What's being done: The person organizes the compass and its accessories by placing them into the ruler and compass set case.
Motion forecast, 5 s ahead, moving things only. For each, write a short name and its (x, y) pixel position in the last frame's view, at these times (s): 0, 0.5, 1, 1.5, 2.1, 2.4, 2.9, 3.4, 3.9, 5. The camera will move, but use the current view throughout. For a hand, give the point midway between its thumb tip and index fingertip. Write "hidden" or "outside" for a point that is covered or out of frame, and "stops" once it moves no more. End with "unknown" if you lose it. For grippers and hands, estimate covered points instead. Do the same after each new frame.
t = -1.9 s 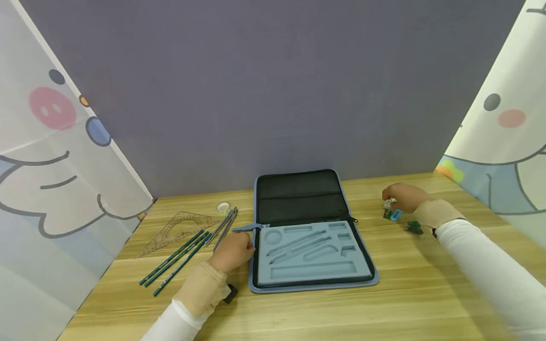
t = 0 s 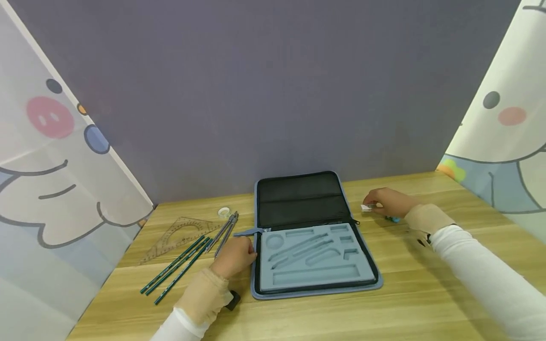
white eraser: (366, 207) (350, 218) (340, 225) (337, 227) stops
right hand: (371, 211) (355, 222) (343, 230) (341, 232) stops

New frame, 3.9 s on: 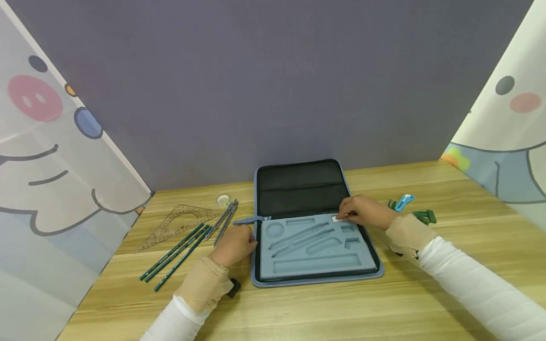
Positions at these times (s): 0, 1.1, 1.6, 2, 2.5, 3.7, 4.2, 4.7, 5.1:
dark green pencil sharpener: (392, 204) (392, 204) (392, 204) hidden hidden (385, 206) (379, 208) (373, 209) (365, 211)
right hand: (342, 223) (341, 222) (343, 222) (358, 214) (381, 205) (390, 209) (383, 213) (378, 212) (369, 214)

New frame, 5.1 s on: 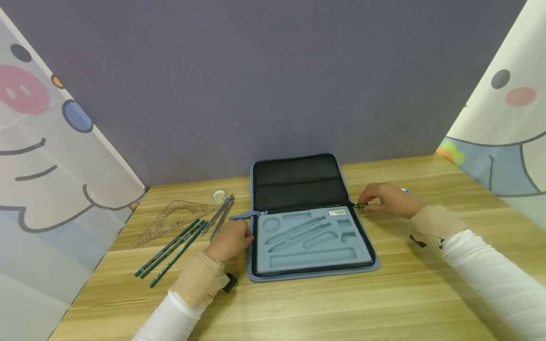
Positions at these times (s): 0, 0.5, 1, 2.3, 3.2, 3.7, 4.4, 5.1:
dark green pencil sharpener: (362, 206) (352, 210) (345, 220) (343, 222) stops
right hand: (365, 209) (355, 215) (348, 225) stops

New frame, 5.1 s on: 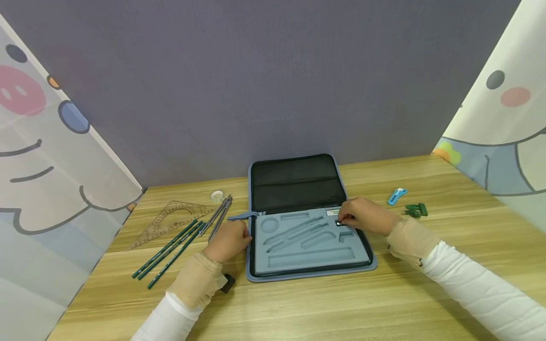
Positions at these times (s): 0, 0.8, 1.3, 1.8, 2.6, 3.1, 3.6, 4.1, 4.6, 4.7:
right hand: (343, 226) (350, 223) (365, 220) (381, 217) (405, 213) (417, 212) (419, 214) (418, 215) (412, 217) (410, 216)

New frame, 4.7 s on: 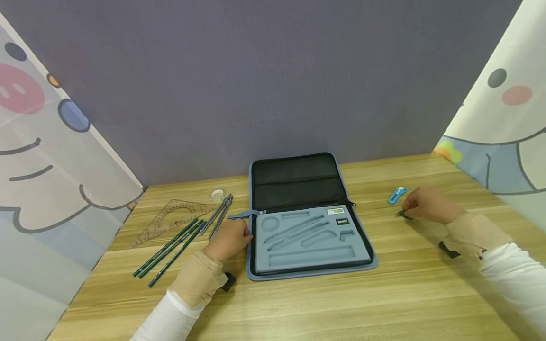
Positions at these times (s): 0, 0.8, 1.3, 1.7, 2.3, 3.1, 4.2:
green L-shaped compass attachment: (404, 214) (378, 219) (363, 221) (352, 225) (344, 232) stops
right hand: (411, 215) (384, 220) (368, 224) (357, 228) (348, 233) stops

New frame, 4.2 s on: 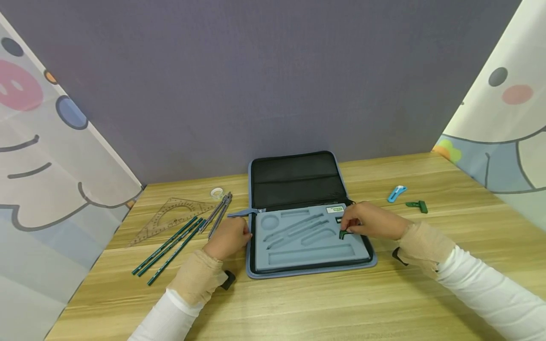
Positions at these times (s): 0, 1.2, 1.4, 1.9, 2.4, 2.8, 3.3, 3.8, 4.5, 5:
small green lead case: (423, 207) (423, 207) (423, 207) (423, 207) (423, 207) (423, 207) hidden hidden (390, 203) (357, 206)
right hand: (348, 235) (349, 236) (352, 233) (376, 213) (406, 202) (425, 203) unknown

